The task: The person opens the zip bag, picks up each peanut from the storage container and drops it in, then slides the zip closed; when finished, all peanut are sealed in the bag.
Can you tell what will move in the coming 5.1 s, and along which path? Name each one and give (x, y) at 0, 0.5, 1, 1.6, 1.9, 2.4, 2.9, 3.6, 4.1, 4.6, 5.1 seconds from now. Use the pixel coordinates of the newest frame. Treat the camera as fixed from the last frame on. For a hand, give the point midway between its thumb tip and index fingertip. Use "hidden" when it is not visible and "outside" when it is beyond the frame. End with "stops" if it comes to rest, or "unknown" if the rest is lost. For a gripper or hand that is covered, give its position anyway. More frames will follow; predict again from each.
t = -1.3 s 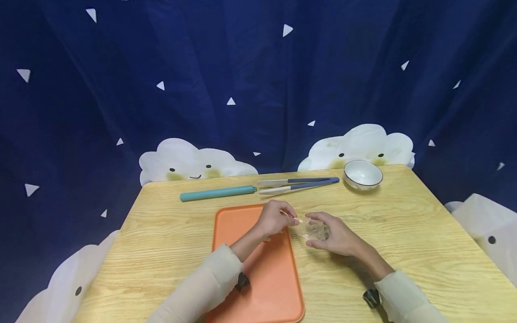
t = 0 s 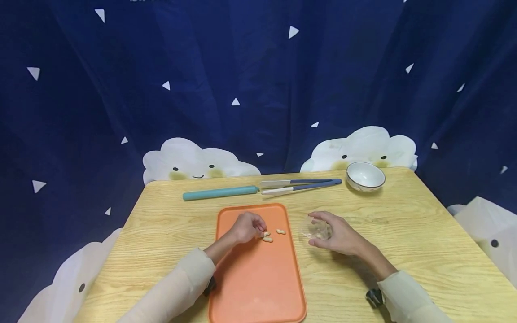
peanut in shell: (266, 233) (266, 231) (280, 224) (311, 219) hidden hidden hidden hidden hidden hidden hidden
peanut in shell: (281, 231) (281, 231) (281, 231) (281, 231) (281, 231) (281, 231) (283, 232) (304, 221) hidden hidden hidden
left hand: (267, 233) (267, 231) (282, 225) (311, 225) (302, 221) (284, 224) (284, 231) (305, 221) (312, 221) (283, 222) (270, 240)

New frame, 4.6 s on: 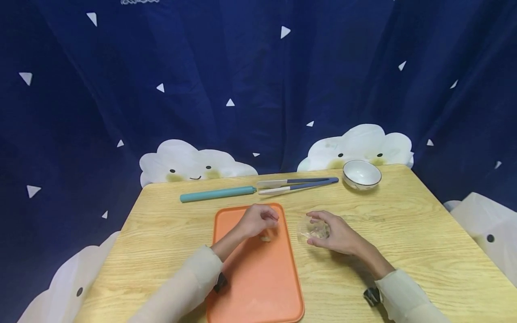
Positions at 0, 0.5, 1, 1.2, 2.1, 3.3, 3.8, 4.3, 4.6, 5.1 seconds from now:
clear zip bag of peanuts: (317, 230) (316, 229) (317, 229) (316, 230) (318, 229) (324, 240) (314, 238) (314, 225) stops
left hand: (280, 222) (267, 239) (270, 235) (275, 232) (311, 225) (312, 228) (304, 218) (302, 207) stops
right hand: (309, 227) (309, 227) (309, 227) (309, 227) (310, 227) (321, 212) (327, 217) (328, 208) (330, 210) (332, 206)

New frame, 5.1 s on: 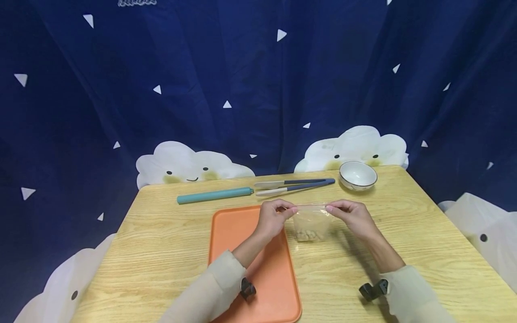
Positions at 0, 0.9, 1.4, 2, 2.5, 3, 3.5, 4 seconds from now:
left hand: (300, 208) (306, 210) (308, 212) (312, 213) (313, 213) (307, 214) (300, 215) (300, 217)
right hand: (328, 207) (321, 210) (318, 211) (313, 213) (315, 212) (320, 213) (328, 213) (336, 215)

